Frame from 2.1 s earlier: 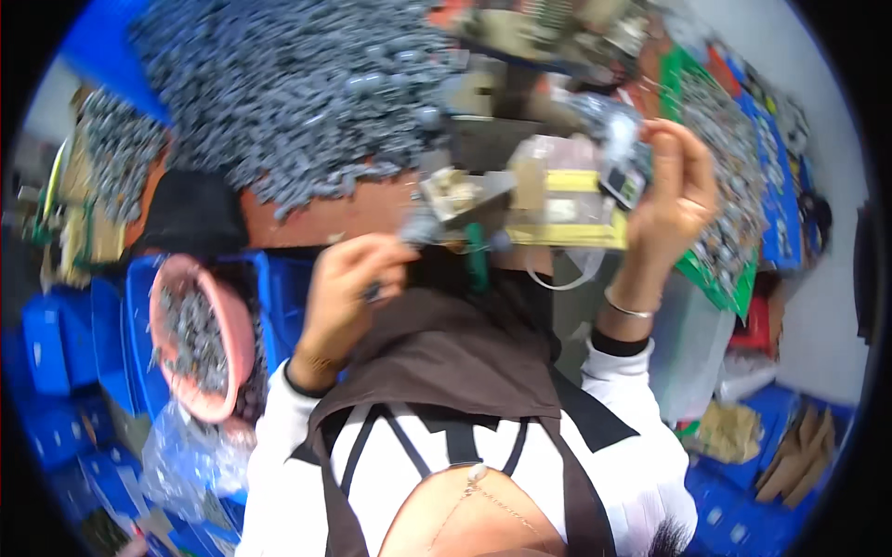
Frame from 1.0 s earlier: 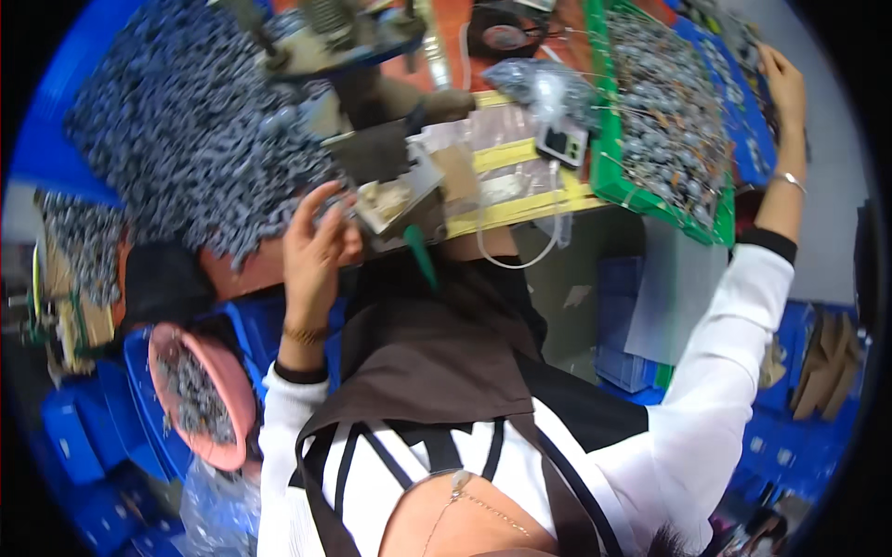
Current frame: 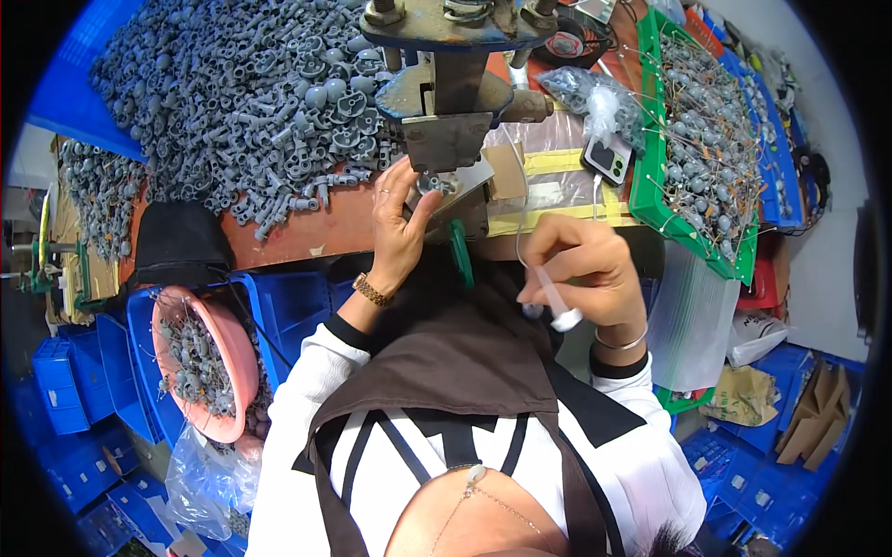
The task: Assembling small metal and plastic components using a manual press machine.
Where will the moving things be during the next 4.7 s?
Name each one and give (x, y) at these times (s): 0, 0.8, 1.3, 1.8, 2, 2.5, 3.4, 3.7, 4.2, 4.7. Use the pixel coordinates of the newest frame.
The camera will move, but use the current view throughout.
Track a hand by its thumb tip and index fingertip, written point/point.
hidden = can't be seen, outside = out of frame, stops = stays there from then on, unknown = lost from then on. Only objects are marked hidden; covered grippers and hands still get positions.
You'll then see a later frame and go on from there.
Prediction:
press lever with red knob: (519, 72) (519, 72) (519, 72) (519, 72) (519, 72) (519, 72) (559, 280) (515, 68) stops
wire with gray ball: (541, 285) (464, 249) (439, 221) (446, 225) (457, 211) (438, 205) (434, 195) (433, 250) (444, 311) (149, 410)
wire with gray ball: hidden hidden hidden hidden hidden hidden hidden hidden (696, 89) (682, 188)
gray plastic housing half: (436, 182) (436, 184) (436, 184) (436, 184) (436, 184) (436, 184) (432, 184) (409, 256) (430, 333) (161, 407)
gray plastic housing half: hidden hidden (391, 189) (441, 218) (454, 206) (429, 186) (424, 182) (403, 251) (429, 325) (161, 404)
left hand: (439, 193)/(426, 164) (371, 187)/(379, 170) (387, 196)/(387, 174) (436, 247)/(446, 231) (320, 197)/(322, 178) (427, 199)/(420, 184) (410, 196)/(396, 183) (359, 262)/(387, 275) (394, 369)/(419, 371) (126, 475)/(123, 460)
right hand: (537, 302)/(533, 290) (475, 244)/(466, 239) (446, 226)/(456, 237) (462, 217)/(448, 227) (470, 196)/(468, 193) (449, 201)/(453, 198) (539, 228)/(571, 204) (689, 123)/(700, 127) (714, 86)/(720, 86) (720, 213)/(714, 202)

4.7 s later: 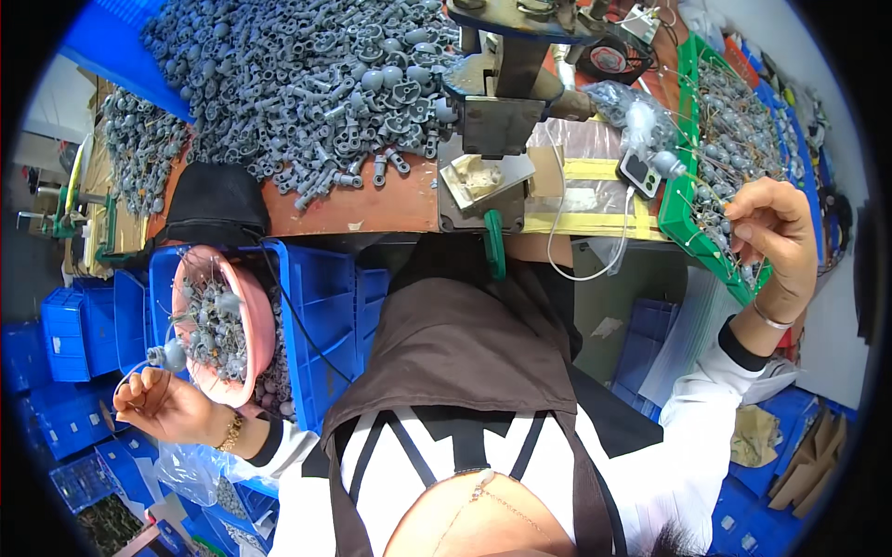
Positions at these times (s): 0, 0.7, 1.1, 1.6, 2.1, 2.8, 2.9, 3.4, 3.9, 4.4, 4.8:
press lever with red knob: (563, 64) (563, 64) (563, 64) (563, 64) (563, 64) (563, 64) (563, 64) (563, 64) (563, 64) (571, 61) (602, 263)
wire with gray ball: (708, 195) (574, 258) (534, 257) (499, 260) (487, 217) (476, 220) (476, 223) (498, 195) (479, 190) (485, 195) (484, 185)
gray plastic housing half: hidden hidden (414, 135) (482, 171) (483, 172) (483, 172) (483, 172) (483, 172) (483, 172) (490, 171) (479, 174)
gray plastic housing half: hidden hidden hidden hidden (410, 164) (454, 204) (460, 208) (495, 198) (475, 174) (484, 169) (469, 172)
left hand: (121, 418)/(121, 403) (406, 131)/(402, 116) (393, 143)/(403, 133) (480, 192)/(476, 164) (403, 173)/(414, 155) (449, 208)/(446, 179) (453, 213)/(451, 183) (389, 174)/(372, 149) (470, 188)/(465, 171) (472, 188)/(479, 171) (459, 187)/(449, 168)
right hand: (742, 221)/(737, 210) (595, 244)/(589, 241) (548, 248)/(527, 243) (520, 258)/(499, 244) (502, 222)/(494, 216) (487, 226)/(494, 240) (486, 225)/(490, 242) (508, 188)/(509, 187) (484, 189)/(497, 170) (584, 26)/(568, 13) (565, 218)/(598, 196)

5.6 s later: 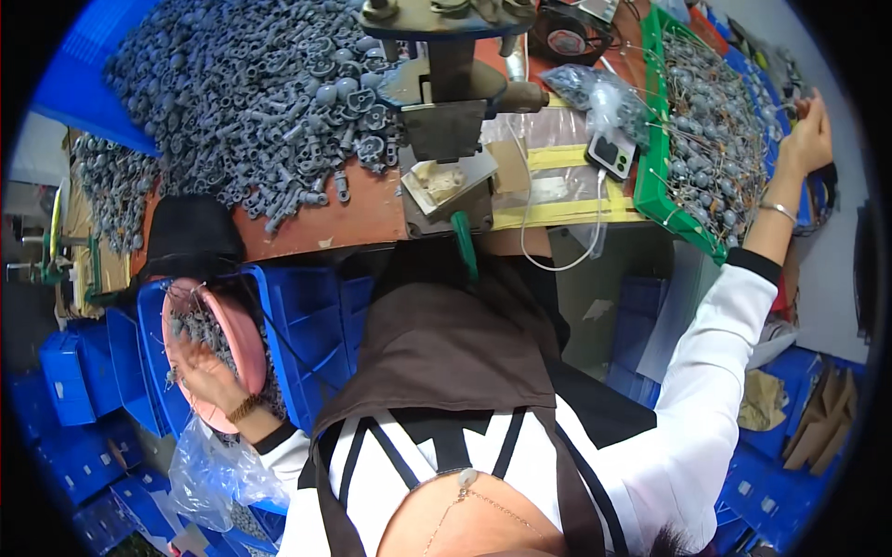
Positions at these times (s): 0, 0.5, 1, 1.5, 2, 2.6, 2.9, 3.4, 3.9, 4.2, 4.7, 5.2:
press lever with red knob: (516, 58) (516, 58) (516, 58) (516, 58) (516, 58) (516, 58) (516, 58) (516, 58) (516, 58) (516, 58) (555, 259) (512, 65)
wire with gray ball: (804, 109) (711, 147) (530, 250) (509, 240) (448, 234) (443, 226) (431, 225) (451, 196) (437, 204) (440, 202) (437, 200) (448, 234)
gray plastic housing half: (369, 150) (368, 155) (440, 176) (442, 173) (440, 175) (440, 175) (440, 175) (440, 175) (440, 175) (441, 174) (439, 179) (428, 241)
gray plastic housing half: hidden hidden hidden hidden (381, 150) (390, 183) (422, 216) (441, 191) (428, 179) (439, 174) (430, 176) (415, 238)
left hand: (176, 350)/(181, 333) (373, 165)/(370, 140) (457, 188)/(435, 160) (449, 190)/(433, 166) (370, 174)/(376, 148) (393, 196)/(390, 161) (418, 229)/(418, 192) (336, 195)/(317, 179) (427, 194)/(420, 179) (432, 192)/(431, 176) (425, 193)/(426, 181) (376, 246)/(394, 253)
right hand: (813, 94)/(810, 87) (797, 157)/(790, 125) (548, 248)/(544, 255) (514, 254)/(505, 257) (468, 243)/(460, 240) (446, 235)/(457, 256) (439, 231)/(444, 254) (460, 197)/(459, 190) (449, 196)/(451, 180) (476, 177)/(481, 177) (505, 186)/(539, 163) (684, 89)/(691, 93)

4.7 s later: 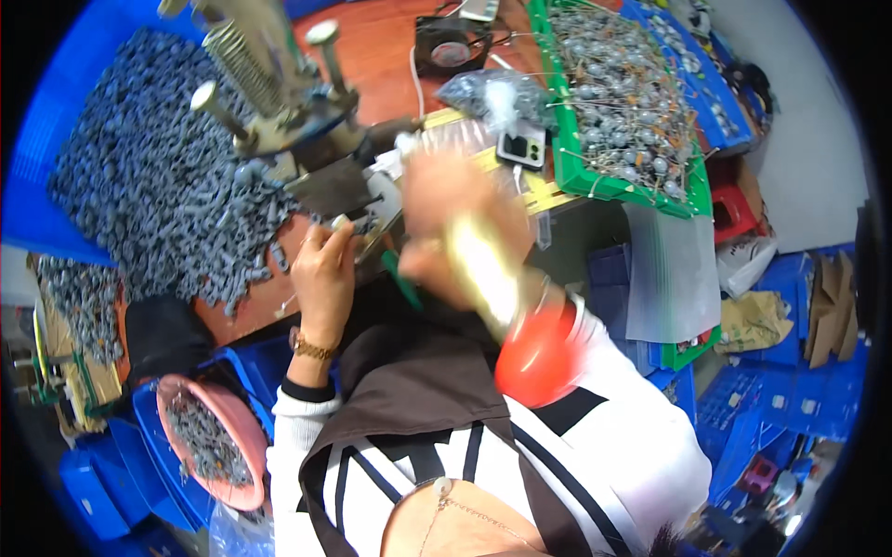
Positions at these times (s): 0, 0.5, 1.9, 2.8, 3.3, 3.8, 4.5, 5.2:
press lever with red knob: (481, 272) (399, 97) (399, 97) (399, 97) (399, 97) (399, 97) (399, 97) (392, 69)
wire with gray ball: (369, 244) (382, 274) hidden hidden hidden hidden hidden hidden
wire with gray ball: hidden hidden (615, 121) (393, 266) (377, 258) (370, 272) (369, 242) (384, 234)
gray plastic housing half: (360, 226) (356, 289) hidden hidden hidden hidden hidden hidden
gray plastic housing half: (357, 223) (353, 286) hidden hidden hidden hidden hidden hidden
gray plastic housing half: hidden hidden (340, 230) (361, 222) stops
gray plastic housing half: hidden hidden hidden (303, 201) (328, 235) (371, 267) (358, 228) (366, 215)
left hand: (356, 240)/(354, 228) (320, 303)/(339, 305) (355, 240)/(344, 225) (318, 216)/(305, 197) (320, 243)/(318, 221) (353, 278)/(360, 257) (362, 247)/(351, 232) (364, 234)/(359, 220)
right hand: (395, 224)/(423, 192) (588, 60)/(597, 62) (704, 100)/(677, 77) (404, 271)/(408, 281) (384, 264)/(402, 271) (381, 249)/(376, 258) (374, 238)/(378, 220) (390, 11)/(384, 10)

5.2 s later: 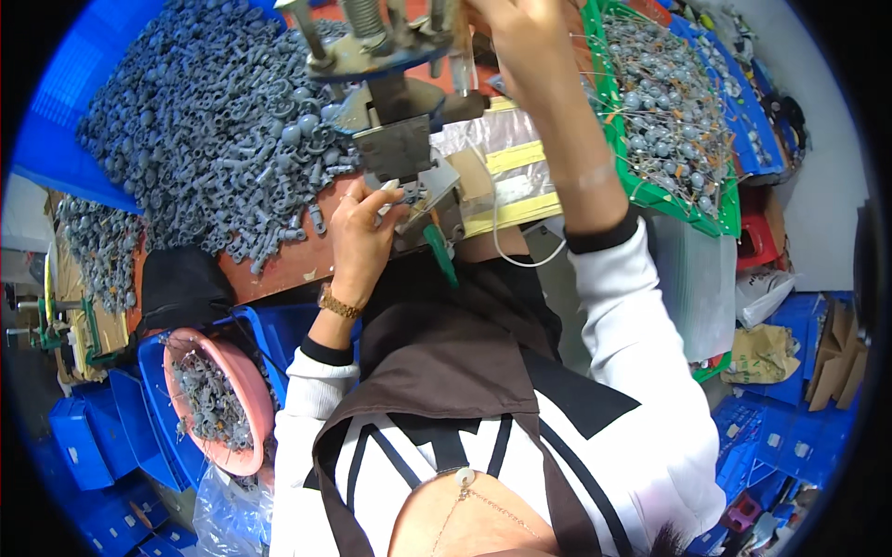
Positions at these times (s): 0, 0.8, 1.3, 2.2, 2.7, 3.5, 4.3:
press lever with red knob: (461, 49) (456, 76) stops
wire with gray ball: (425, 212) (335, 247) hidden hidden hidden hidden hidden
wire with gray ball: hidden hidden (642, 159) (555, 216) (471, 268) (411, 233) (414, 242)
gray plastic housing half: (413, 194) (274, 257) hidden hidden hidden hidden hidden
gray plastic housing half: (410, 191) (270, 255) hidden hidden hidden hidden hidden
gray plastic housing half: hidden hidden hidden hidden (363, 157) (353, 193) (415, 225)
left hand: (405, 209)/(402, 194) (253, 315)/(268, 293) (188, 373)/(186, 354) (401, 220)/(405, 203) (358, 173)/(351, 154) (351, 201)/(347, 188) (410, 259)/(410, 235)
right hand: outside (647, 128)/(649, 123) (629, 139)/(643, 144) (598, 225)/(585, 217) (492, 272)/(484, 273) (426, 236)/(429, 234) (421, 242)/(417, 249)

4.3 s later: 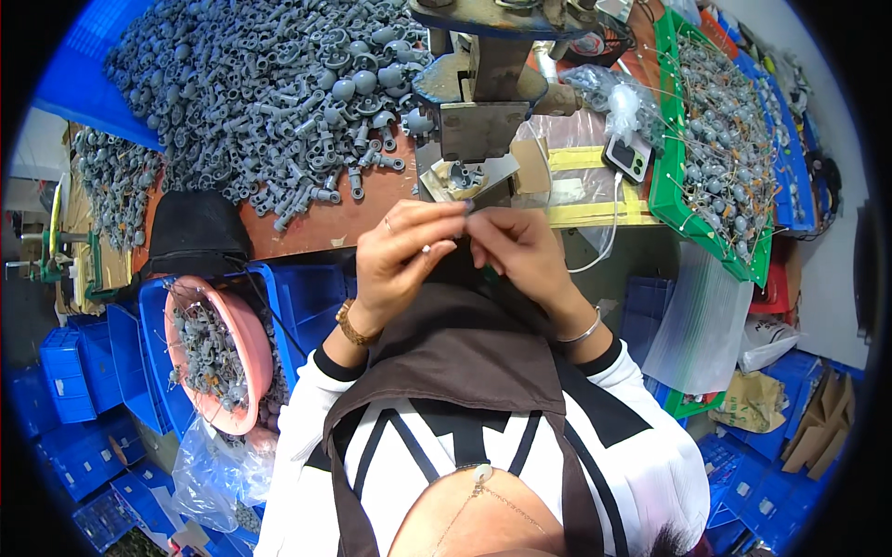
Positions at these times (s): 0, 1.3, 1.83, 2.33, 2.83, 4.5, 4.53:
press lever with red knob: (545, 64) (545, 64) (561, 246) hidden hidden (552, 45) (552, 45)
wire with gray ball: (463, 227) (471, 200) (475, 189) (434, 269) hidden hidden hidden
gray plastic housing half: (467, 177) (468, 177) (464, 173) (381, 286) hidden hidden hidden
gray plastic housing half: (467, 209) (465, 174) (457, 168) (395, 269) hidden hidden hidden
left hand: (456, 244)/(461, 220) (449, 193)/(456, 175) (444, 189)/(444, 169) (342, 284)/(379, 286) (194, 395)/(193, 371) (457, 190)/(461, 177) (465, 189)/(466, 175)
right hand: (470, 228)/(463, 234) (551, 95)/(544, 85) (519, 281)/(556, 275) (710, 111)/(709, 99) (782, 91)/(776, 86) (514, 322)/(524, 329) (515, 322)/(524, 329)

